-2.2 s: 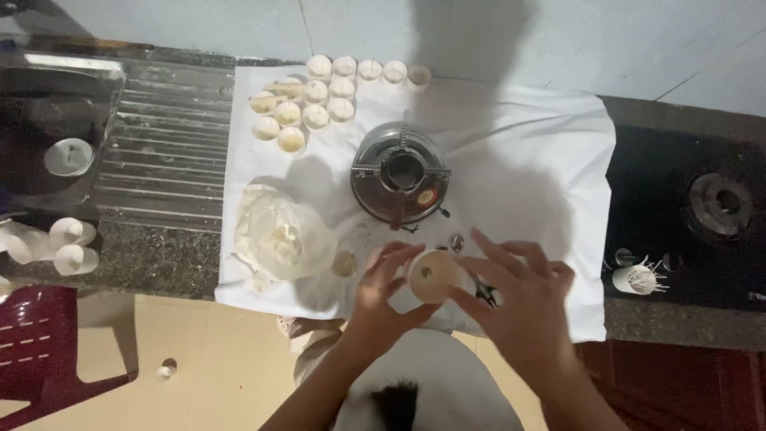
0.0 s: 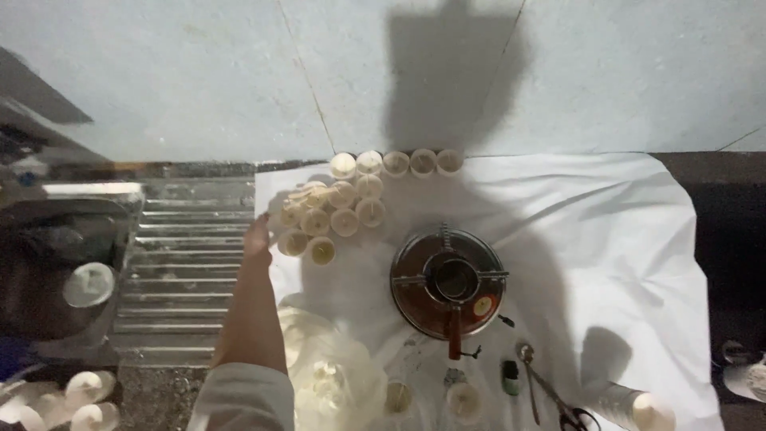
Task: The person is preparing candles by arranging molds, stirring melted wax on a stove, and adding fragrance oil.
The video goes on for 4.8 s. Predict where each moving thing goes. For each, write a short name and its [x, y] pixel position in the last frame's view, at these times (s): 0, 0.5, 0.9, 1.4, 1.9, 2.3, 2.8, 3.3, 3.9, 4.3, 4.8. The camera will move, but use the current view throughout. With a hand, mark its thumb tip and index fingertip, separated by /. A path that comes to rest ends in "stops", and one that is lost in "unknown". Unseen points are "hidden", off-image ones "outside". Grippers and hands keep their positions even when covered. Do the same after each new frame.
flat wooden stick: [302, 195] [290, 196] [310, 278] [487, 427] [459, 404] stops
left hand: [264, 214]/[269, 214] [249, 205]/[254, 202] [251, 301]/[269, 270] outside/[450, 413] [423, 414]/[430, 401] [417, 416]/[424, 401] [416, 419]/[424, 405] [418, 419]/[426, 404] [430, 404]/[434, 392] [435, 406]/[435, 393] outside

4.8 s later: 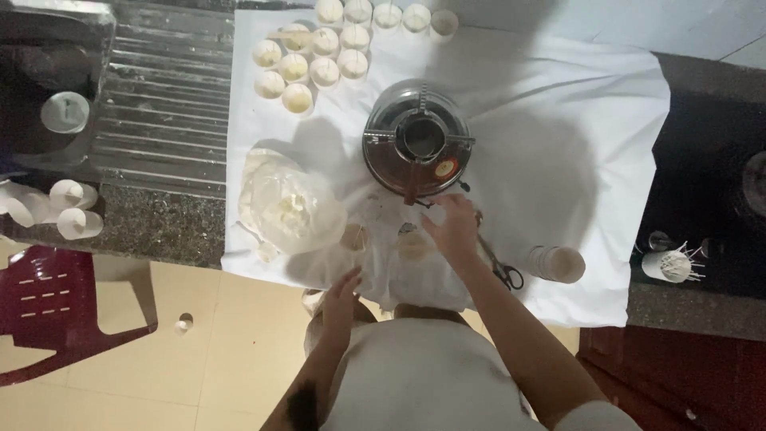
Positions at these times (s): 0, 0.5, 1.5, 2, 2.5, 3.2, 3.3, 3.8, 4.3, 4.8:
small metal pot with wooden handle: [420, 138] [421, 139] [461, 152] [476, 233] [468, 239] [443, 231] [440, 230] [429, 228] [425, 228] [423, 229]
left hand: [355, 281]/[358, 268] [340, 290]/[353, 279] [339, 333]/[351, 331] [271, 410]/outside [246, 406]/outside [235, 399]/[241, 421] [237, 395]/[243, 416] [246, 397]/[254, 420] [252, 397]/[258, 421] [253, 399]/[260, 422]
right hand: [425, 214]/[431, 199] [438, 202]/[435, 201] [493, 201]/[485, 208] [503, 283]/[493, 257] [493, 285]/[481, 282] [475, 265]/[468, 273] [473, 261]/[467, 272] [468, 258]/[462, 264] [464, 255]/[462, 263] [465, 258]/[467, 251]

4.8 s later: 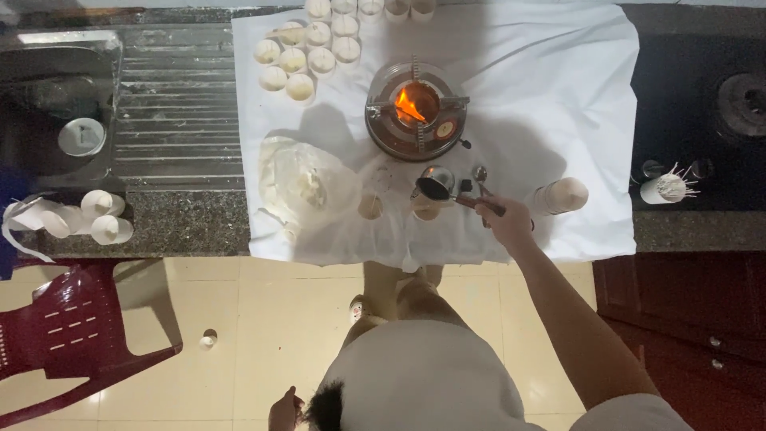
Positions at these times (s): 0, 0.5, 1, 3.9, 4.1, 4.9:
small metal pot with wooden handle: [434, 186] [430, 187] [426, 192] [428, 105] [420, 108] [420, 108]
right hand: [478, 206]/[478, 202] [476, 210]/[476, 201] [475, 212]/[474, 201] [438, 174]/[442, 167] [478, 173]/[478, 172] [472, 267]/[469, 267]

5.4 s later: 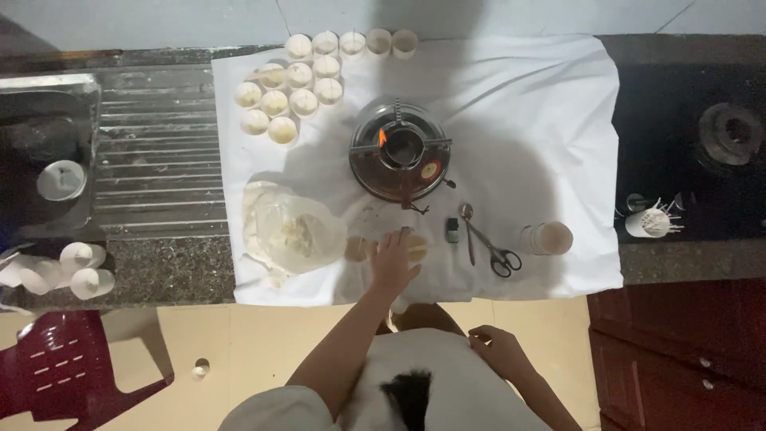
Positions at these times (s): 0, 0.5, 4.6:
white paper cup with wick: [413, 248] [414, 249] [268, 46]
left hand: [419, 266]/[409, 233] [420, 263]/[408, 233] [177, 180]/[179, 173]

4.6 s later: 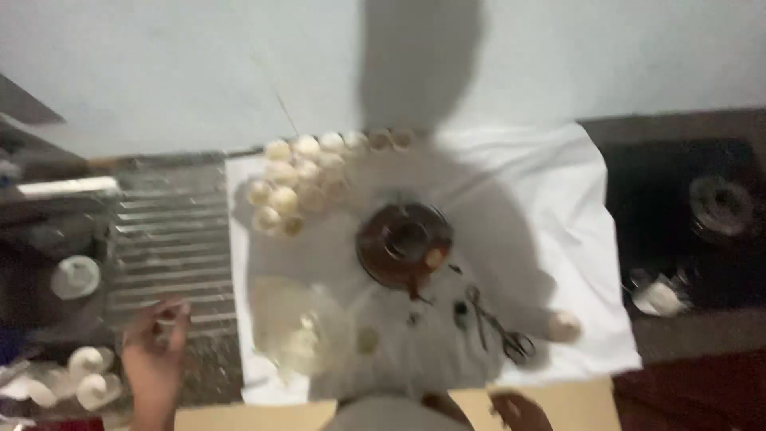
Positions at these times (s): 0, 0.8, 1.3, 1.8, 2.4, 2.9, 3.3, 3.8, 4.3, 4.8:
empty white paper cup: [564, 326] [570, 320] [584, 316] [423, 335] stops
metal spoon: [478, 314] [478, 314] [478, 314] [478, 314] [478, 314] [474, 305] [469, 302] [453, 360] [331, 336] [316, 328]
left hand: [183, 313]/[184, 304] [396, 425]/[399, 420] [392, 414]/[400, 411] [362, 421]/[374, 418] [359, 405]/[372, 404] [354, 408]/[366, 403] [341, 413]/[352, 406] [282, 381]/[265, 370] [295, 358]/[297, 308] [290, 352]/[295, 305]

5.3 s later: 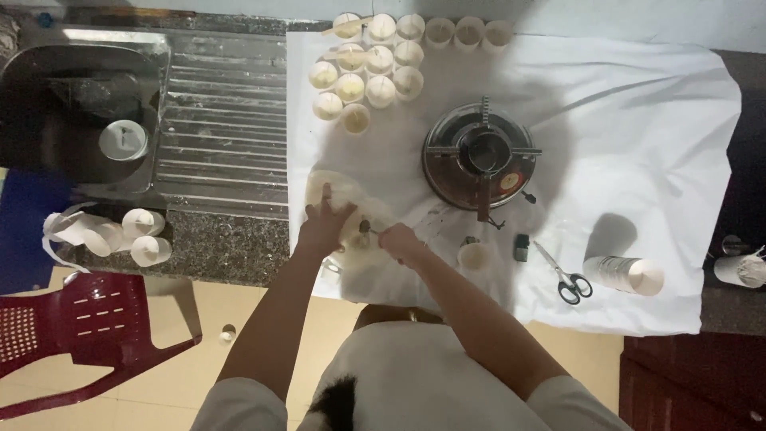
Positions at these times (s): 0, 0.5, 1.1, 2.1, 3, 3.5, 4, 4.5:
metal spoon: [370, 230] [379, 233] [377, 231] [370, 248] [457, 208] [500, 164] [431, 206] [370, 242]
right hand: [382, 240]/[386, 249] [392, 242]/[393, 254] [396, 250]/[399, 251] [386, 253]/[382, 259] [476, 233]/[469, 233] [521, 184]/[520, 190] [472, 227]/[475, 239] [387, 260]/[388, 260]

